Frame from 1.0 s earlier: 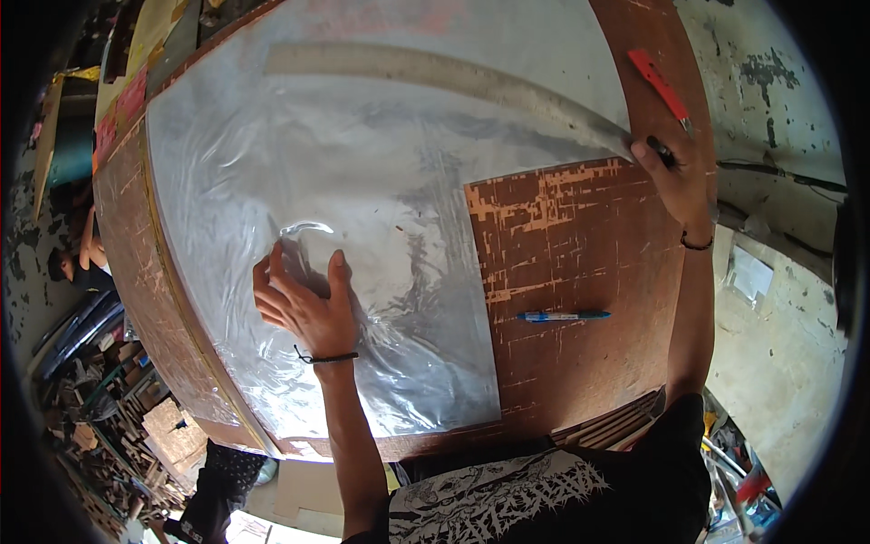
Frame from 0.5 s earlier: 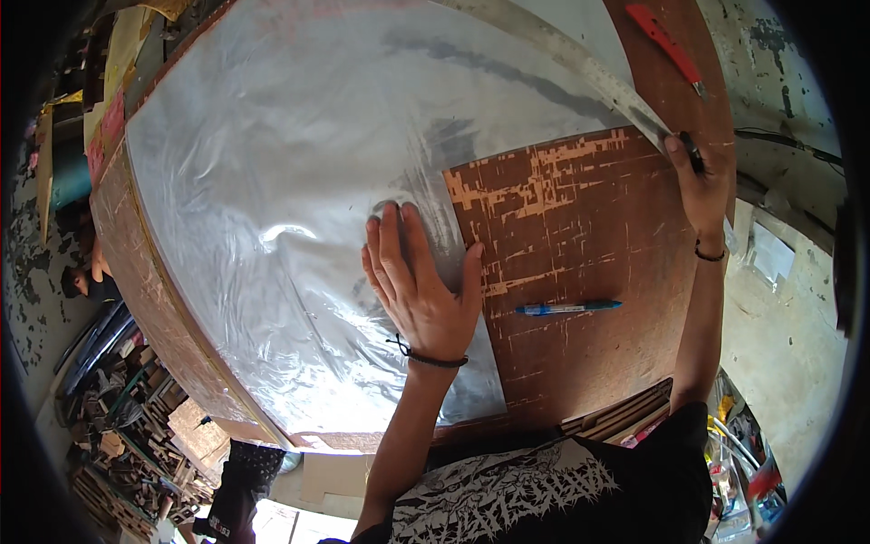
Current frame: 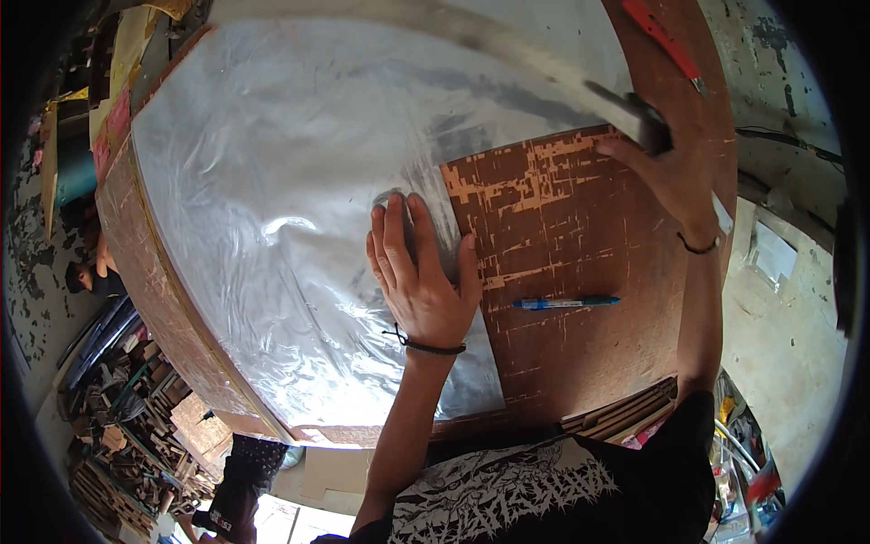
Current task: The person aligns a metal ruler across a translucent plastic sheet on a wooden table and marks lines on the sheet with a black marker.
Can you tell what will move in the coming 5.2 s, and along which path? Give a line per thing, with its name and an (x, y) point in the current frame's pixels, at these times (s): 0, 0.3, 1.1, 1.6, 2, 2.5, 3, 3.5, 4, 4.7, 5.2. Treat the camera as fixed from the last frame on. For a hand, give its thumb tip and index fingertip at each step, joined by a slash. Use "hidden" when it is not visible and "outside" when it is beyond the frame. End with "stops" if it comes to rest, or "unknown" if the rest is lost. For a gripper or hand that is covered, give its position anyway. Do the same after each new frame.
long metal ruler: (523, 52) (507, 79) (505, 55) (518, 58) (522, 61) (522, 62) (519, 57) (482, 113) (482, 198) (479, 189) (484, 188)
black marker: (625, 106) (588, 105) (581, 85) (583, 77) (572, 74) (576, 78) (581, 73) (613, 138) (589, 191) (572, 181) (569, 183)
right hand: (603, 140)/(633, 91) (557, 127)/(569, 84) (553, 104)/(570, 63) (557, 105)/(572, 61) (554, 105)/(571, 67) (551, 101)/(568, 60) (552, 99)/(568, 62) (595, 157)/(600, 100) (565, 203)/(552, 159) (563, 190)/(534, 151) (561, 190)/(531, 151)

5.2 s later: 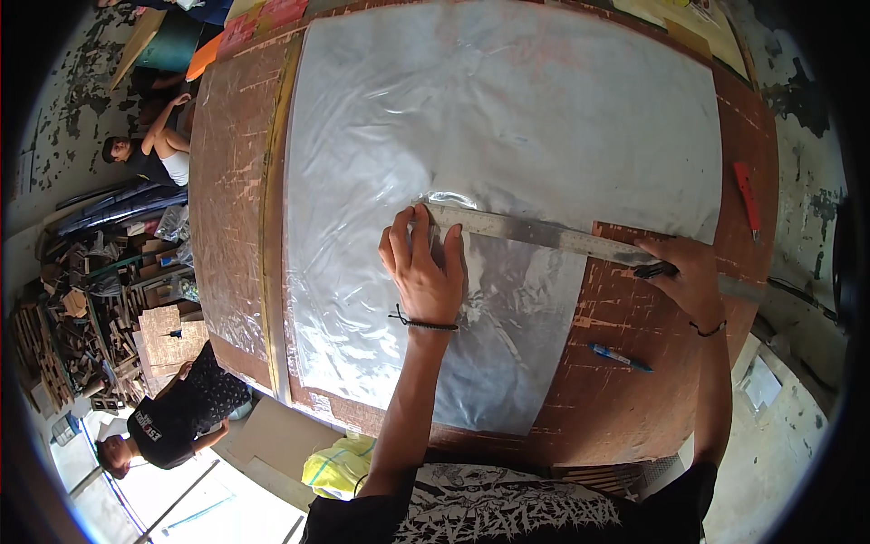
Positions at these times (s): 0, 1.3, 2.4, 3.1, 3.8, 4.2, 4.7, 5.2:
long metal ruler: (608, 249) (592, 241) (591, 240) (587, 239) (586, 240) (596, 239) (602, 235) (643, 304)
black marker: (654, 271) (597, 259) (601, 272) (598, 270) (600, 274) (601, 267) (589, 246) (675, 346)
left hand: (453, 227)/(423, 204) (442, 227)/(410, 204) (453, 228)/(419, 205) (441, 228)/(410, 206) (445, 228)/(413, 208) (456, 228)/(420, 206) (449, 221)/(427, 190) (384, 302)/(364, 276)
right hand: (645, 273)/(640, 237) (605, 261)/(600, 229) (606, 251)/(613, 227) (600, 259)/(603, 232) (600, 258)/(604, 232) (601, 253)/(605, 227) (606, 240)/(606, 218) (686, 323)/(683, 305)

